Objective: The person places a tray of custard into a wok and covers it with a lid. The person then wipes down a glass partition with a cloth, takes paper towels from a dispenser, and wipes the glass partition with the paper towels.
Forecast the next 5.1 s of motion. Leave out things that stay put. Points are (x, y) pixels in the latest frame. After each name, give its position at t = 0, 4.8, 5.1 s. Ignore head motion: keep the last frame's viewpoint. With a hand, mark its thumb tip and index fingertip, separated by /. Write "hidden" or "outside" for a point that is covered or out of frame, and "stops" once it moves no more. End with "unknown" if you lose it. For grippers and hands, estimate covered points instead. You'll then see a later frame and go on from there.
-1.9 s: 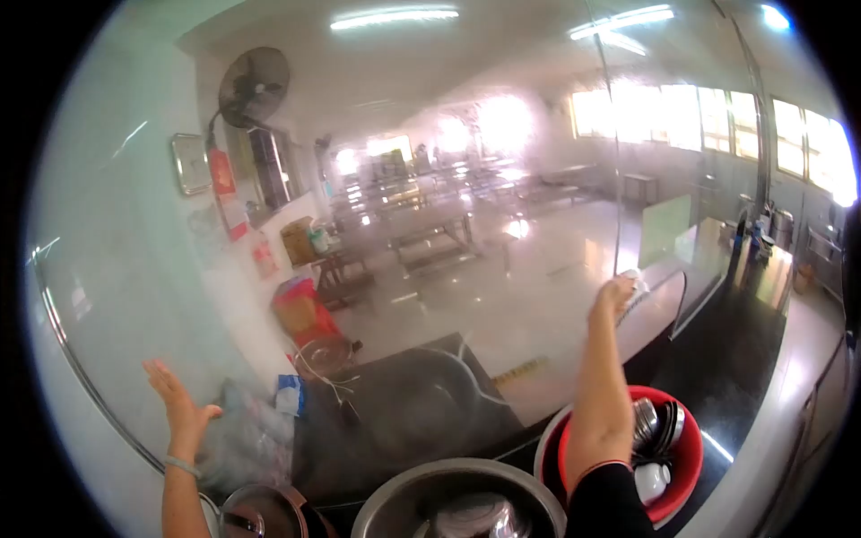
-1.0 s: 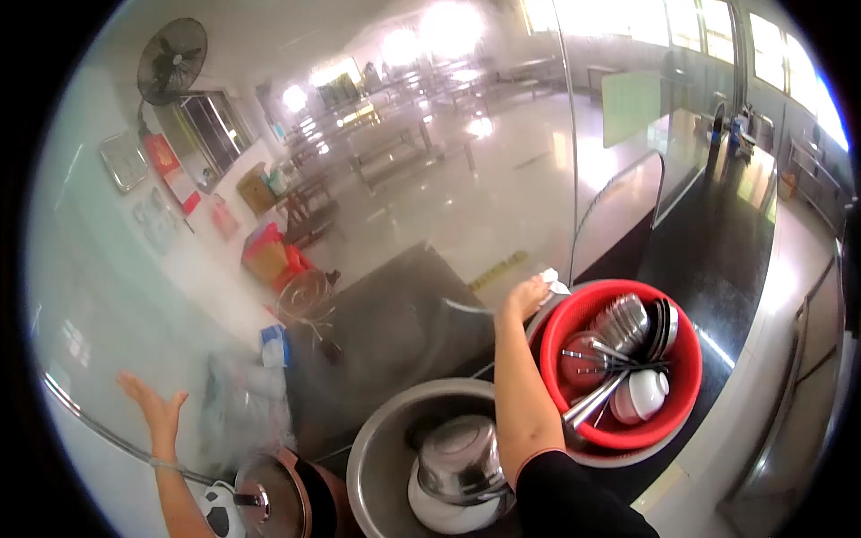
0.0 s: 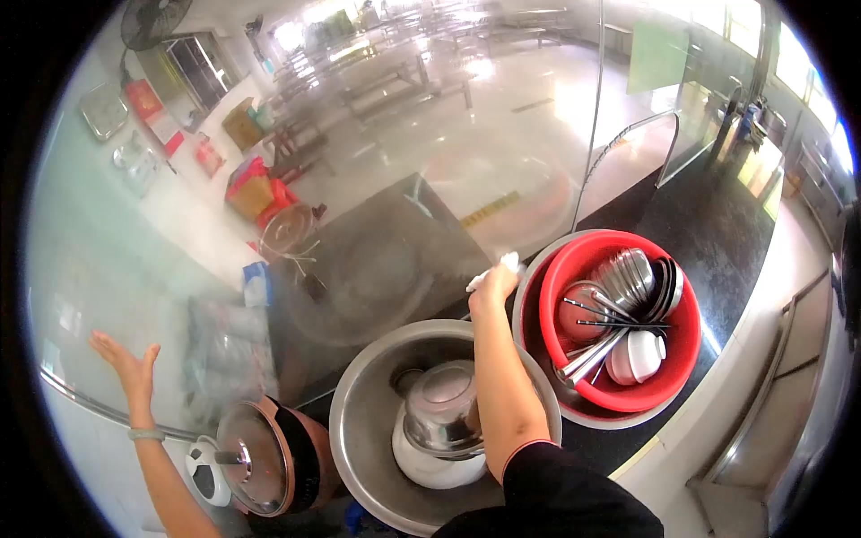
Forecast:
crumpled white wiping cloth: (500, 268) hidden outside
right hand: (511, 255)/(508, 254) outside outside

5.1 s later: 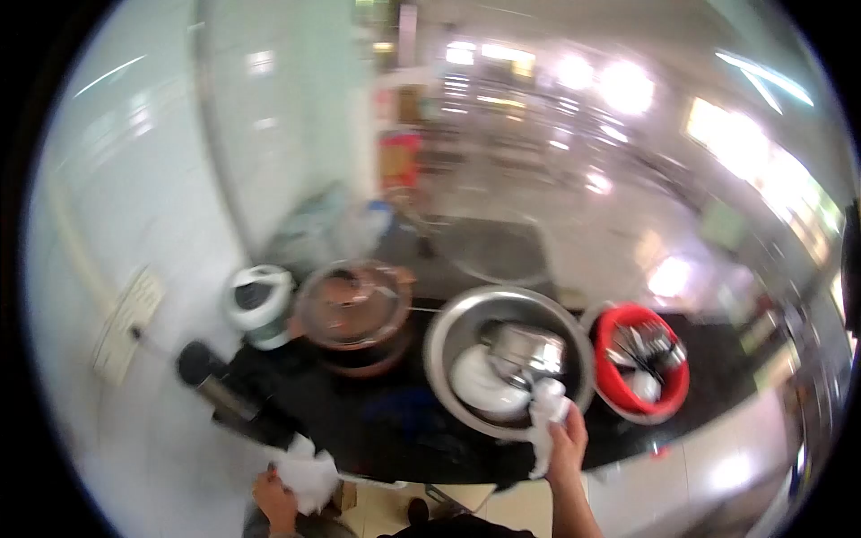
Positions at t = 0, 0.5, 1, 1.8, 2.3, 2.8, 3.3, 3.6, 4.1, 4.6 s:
crumpled white wiping cloth: (545, 417) (663, 454) (712, 476) (727, 428) (697, 401) (704, 398) (722, 370) (755, 291) (769, 200) (727, 212)
white paper towel sheets: (308, 475) (525, 475) (656, 505) (702, 403) (508, 460) (479, 474) (688, 432) (731, 384) (706, 364) (704, 343)
blue rag: (401, 408) (401, 408) (401, 408) (401, 408) (401, 408) (555, 431) (679, 425) hidden hidden hidden
left hand: (282, 487)/(270, 475) (517, 458)/(511, 446) (662, 479)/(660, 476) (690, 414)/(685, 406) (489, 456)/(475, 450) (462, 462)/(445, 454) (685, 436)/(681, 423) (728, 384)/(727, 374) (708, 384)/(705, 373) (704, 368)/(700, 358)
right hand: (553, 425)/(558, 402) (664, 470)/(667, 458) (719, 484)/(718, 476) (726, 427)/(728, 418) (707, 389)/(695, 390) (713, 395)/(709, 393) (725, 365)/(722, 361) (761, 289)/(759, 279) (777, 206)/(781, 200) (727, 222)/(731, 210)

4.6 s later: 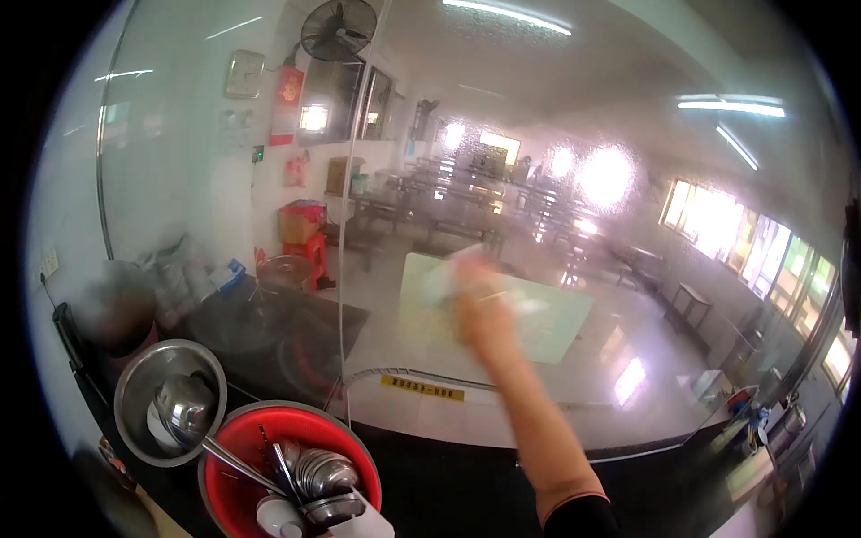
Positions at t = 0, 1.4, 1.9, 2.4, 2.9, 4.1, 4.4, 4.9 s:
crumpled white wiping cloth: (464, 280) hidden hidden (323, 180) (494, 149) (468, 533) (529, 537) (534, 504)
white paper towel sheets: (366, 522) hidden hidden (328, 504) (311, 532) outside outside outside

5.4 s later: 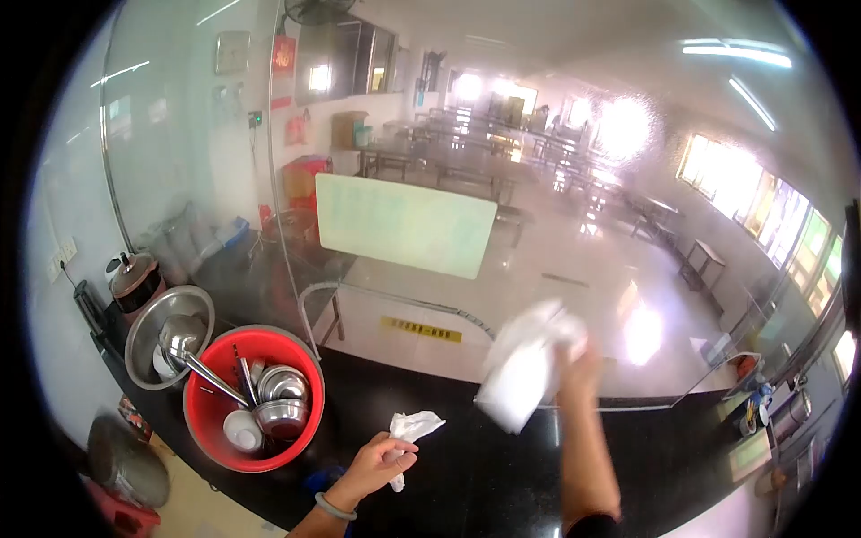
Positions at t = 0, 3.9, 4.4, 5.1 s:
crumpled white wiping cloth: (409, 433) hidden hidden (480, 485)
white paper towel sheets: (525, 363) hidden hidden (701, 303)

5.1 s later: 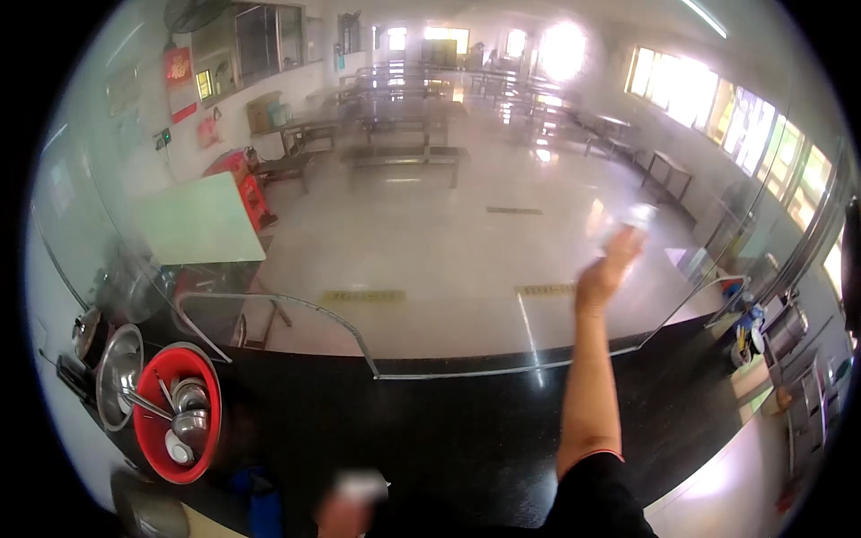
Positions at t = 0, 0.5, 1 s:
crumpled white wiping cloth: (361, 486) (357, 466) (326, 479)
white paper towel sheets: (632, 225) (616, 246) (380, 285)
left hand: (360, 502)/(360, 488) (365, 487)/(358, 471) (343, 501)/(321, 475)
right hand: (610, 255)/(619, 227) (588, 267)/(606, 244) (410, 310)/(395, 289)

